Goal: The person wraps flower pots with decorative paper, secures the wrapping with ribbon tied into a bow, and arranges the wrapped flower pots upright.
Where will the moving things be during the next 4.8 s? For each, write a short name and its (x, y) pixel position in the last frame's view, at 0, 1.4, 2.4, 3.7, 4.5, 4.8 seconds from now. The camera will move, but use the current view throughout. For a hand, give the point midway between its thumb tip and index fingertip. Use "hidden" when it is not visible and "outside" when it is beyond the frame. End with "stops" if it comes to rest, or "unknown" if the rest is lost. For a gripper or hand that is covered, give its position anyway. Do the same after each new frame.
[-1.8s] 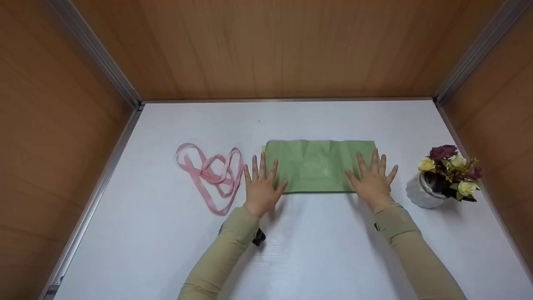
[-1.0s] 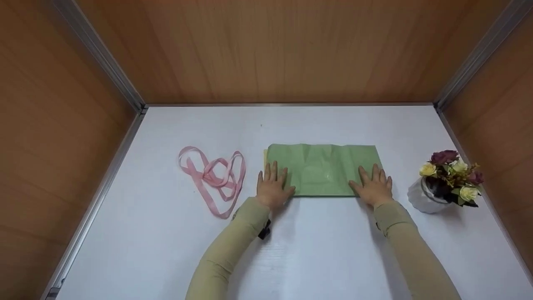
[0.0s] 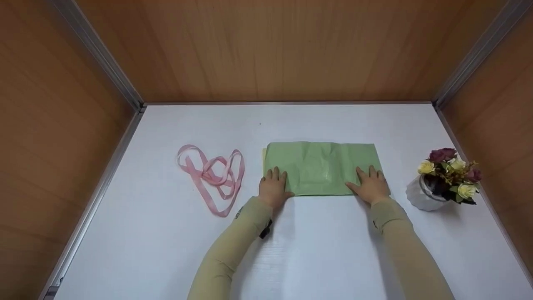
green and yellow wrapping paper: (321, 168) (323, 176) (321, 181) (317, 184) (329, 182) (335, 182)
right hand: (349, 176) (333, 190) (328, 199) (320, 194) (328, 194) (335, 195)

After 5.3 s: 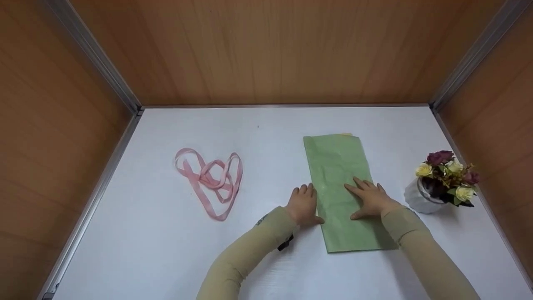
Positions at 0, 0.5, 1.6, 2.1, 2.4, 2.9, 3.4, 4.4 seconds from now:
left hand: (316, 204) (321, 207) (321, 207) (322, 206) (321, 207) (321, 207) (321, 207) (327, 174)
right hand: (344, 201) (348, 204) (366, 177) (368, 177) (371, 174) (376, 180) (376, 180) (360, 158)

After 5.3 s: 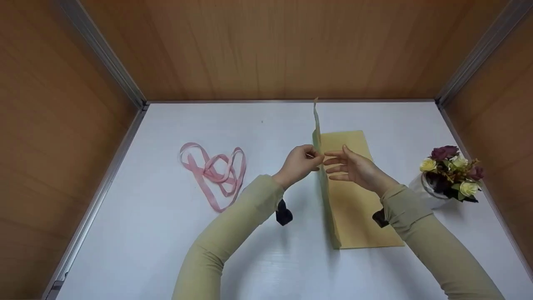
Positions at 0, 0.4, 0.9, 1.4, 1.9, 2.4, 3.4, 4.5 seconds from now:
green and yellow wrapping paper: (340, 188) (335, 186) (326, 186) (323, 186) stops
left hand: (319, 159) (306, 161) (280, 168) (261, 177) (256, 188) (255, 189) (273, 193) (274, 193)
right hand: (330, 152) (352, 182) (354, 193) (355, 193) (355, 193) (354, 194) (352, 192) (400, 181)

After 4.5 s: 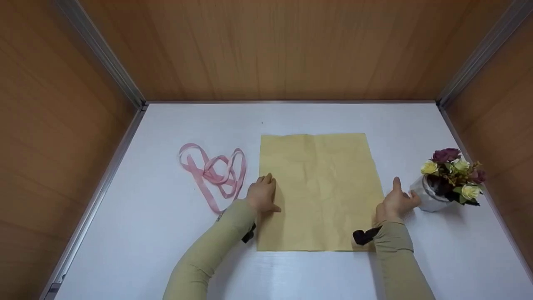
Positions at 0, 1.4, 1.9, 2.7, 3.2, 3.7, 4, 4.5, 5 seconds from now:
white pot with flowers: (441, 182) (442, 182) (442, 182) (410, 153) (363, 153) (334, 159) (329, 163) stops
right hand: (401, 184) (437, 186) (437, 184) (403, 153) (357, 150) (330, 157) (325, 162) (323, 164) (326, 170)

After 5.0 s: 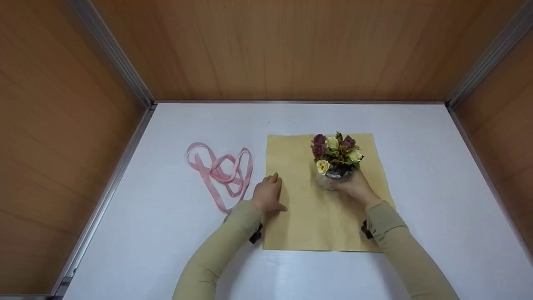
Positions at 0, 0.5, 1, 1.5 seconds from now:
right hand: (332, 170) (342, 196) (313, 190) (309, 179)

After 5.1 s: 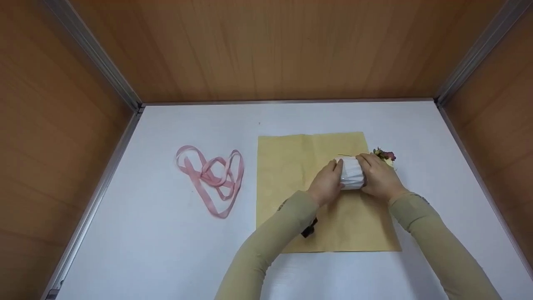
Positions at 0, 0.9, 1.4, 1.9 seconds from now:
left hand: (338, 171) (335, 171) (326, 173) (302, 174)
right hand: (356, 172) (352, 170) (341, 159) (340, 161)

